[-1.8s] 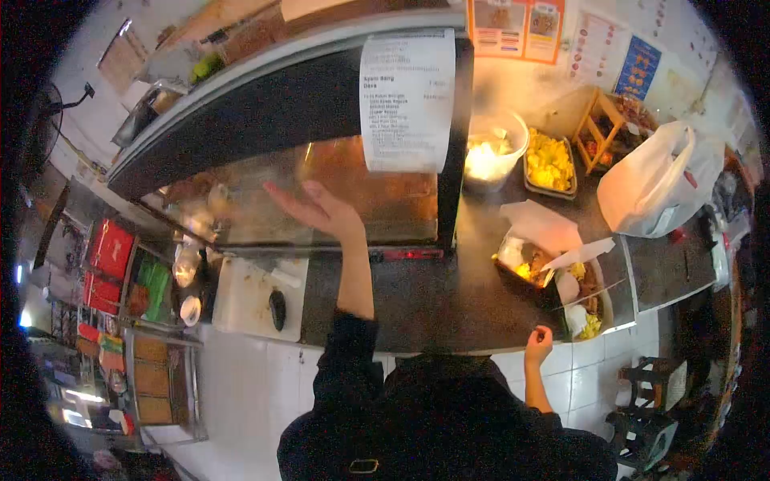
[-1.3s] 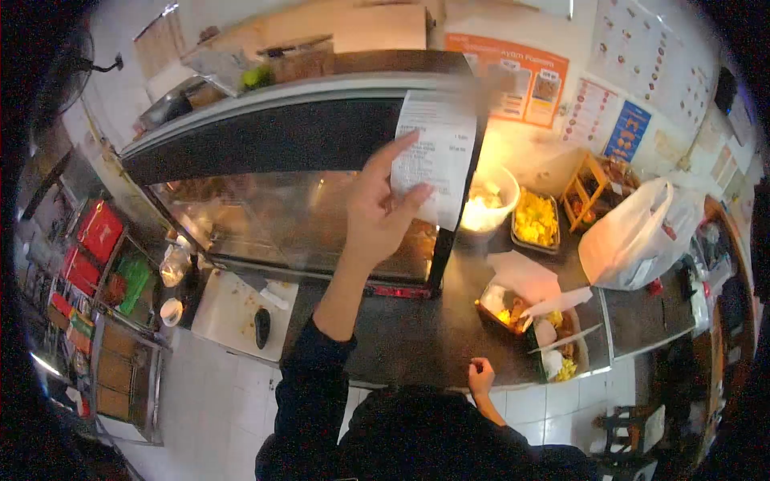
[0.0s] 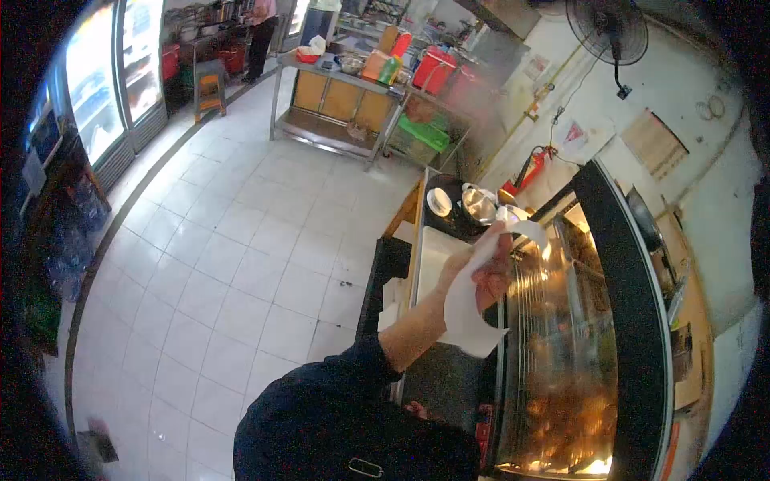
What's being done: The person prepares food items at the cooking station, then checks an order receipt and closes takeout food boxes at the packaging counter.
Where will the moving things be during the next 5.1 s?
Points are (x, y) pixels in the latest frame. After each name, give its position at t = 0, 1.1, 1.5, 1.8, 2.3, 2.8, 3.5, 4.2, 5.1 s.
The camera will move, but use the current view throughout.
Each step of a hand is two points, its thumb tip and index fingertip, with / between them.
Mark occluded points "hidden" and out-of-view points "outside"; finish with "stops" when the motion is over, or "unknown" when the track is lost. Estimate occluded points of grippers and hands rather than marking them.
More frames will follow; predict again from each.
white paper order receipt: (475, 289) (497, 269) (512, 316) (413, 414) outside outside outside (424, 480) (424, 480)
left hand: (483, 242)/(501, 226) (483, 251)/(488, 229) (504, 300)/(517, 289) (432, 414)/(445, 414) outside outside outside outside (383, 454)/(388, 453)
right hand: (428, 403)/(431, 401) (431, 385)/(434, 382) (423, 393)/(429, 387) (408, 425)/(414, 425) outside outside outside outside outside

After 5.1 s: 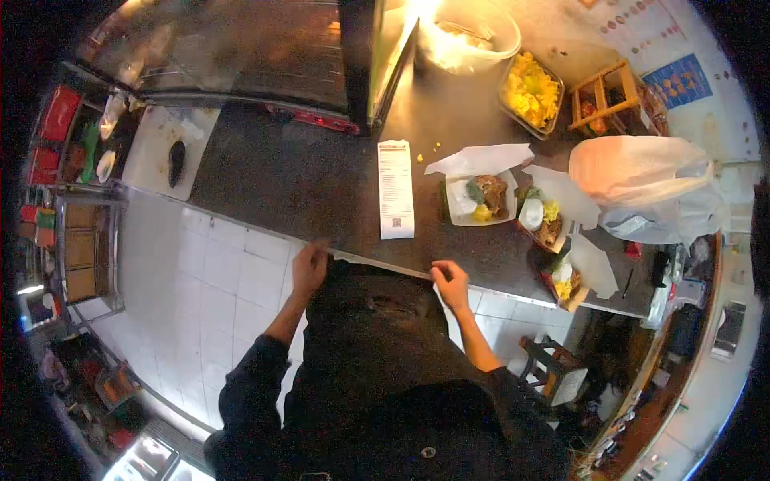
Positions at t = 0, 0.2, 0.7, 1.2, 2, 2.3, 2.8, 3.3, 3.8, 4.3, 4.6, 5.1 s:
takeout box with rice, meat and greens: (479, 196) (479, 196) (479, 196) (479, 196) (479, 196) (479, 196) (478, 194) (479, 195) (482, 202) (500, 205) (496, 211) (516, 204)
takeout box with rice, meat and egg: (544, 218) (544, 218) (544, 218) (544, 218) (544, 218) (544, 218) (553, 215) (559, 211) (559, 211) (559, 211) (559, 211) (551, 210)
left hand: (322, 252)/(323, 244) (290, 301)/(289, 297) (293, 277)/(299, 274) (360, 345)/(370, 342) (352, 292)/(350, 292) (471, 284)/(475, 281) (467, 141)/(470, 132) (459, 158)/(453, 149) (480, 144)/(468, 148) (495, 150)/(492, 147) (498, 155)/(493, 143) (556, 181)/(559, 170)
right hand: (438, 268)/(439, 264) (533, 247)/(545, 234) (386, 334)/(397, 331) (341, 395)/(343, 391) (442, 362)/(445, 357) (488, 318)/(491, 310) (527, 224)/(532, 212) (529, 170)/(534, 171) (533, 163)/(530, 163) (537, 174)/(533, 173) (524, 181)/(525, 174) (584, 303)/(575, 306)

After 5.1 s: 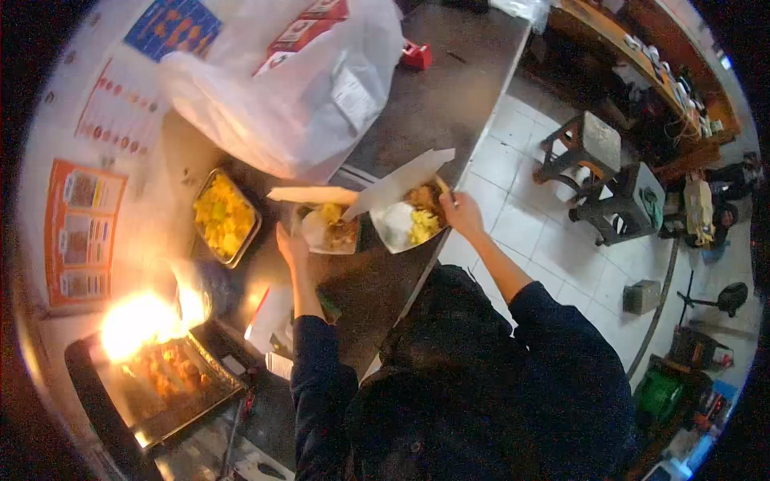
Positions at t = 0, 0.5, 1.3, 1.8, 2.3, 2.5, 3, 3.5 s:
takeout box with rice, meat and egg: (326, 226) (348, 230) (359, 247) (359, 251) (367, 241) (374, 242) (378, 256) (378, 256)
takeout box with rice, meat and egg: (410, 216) (442, 147) (441, 133) (441, 133) (441, 133) (441, 133) (441, 133) (451, 121)
left hand: (289, 227)/(279, 220) (336, 259)/(327, 255) (307, 260)/(305, 253) (301, 243)/(296, 243) (306, 245)/(302, 239) (358, 271)/(341, 255) (360, 177)/(333, 164) (420, 88)/(414, 86)
right hand: (447, 196)/(453, 203) (468, 131)/(475, 135) (334, 199)/(337, 199) (339, 202)/(331, 198) (338, 203)/(329, 200) (395, 203)/(364, 209) (456, 107)/(462, 86) (472, 74)/(470, 79)

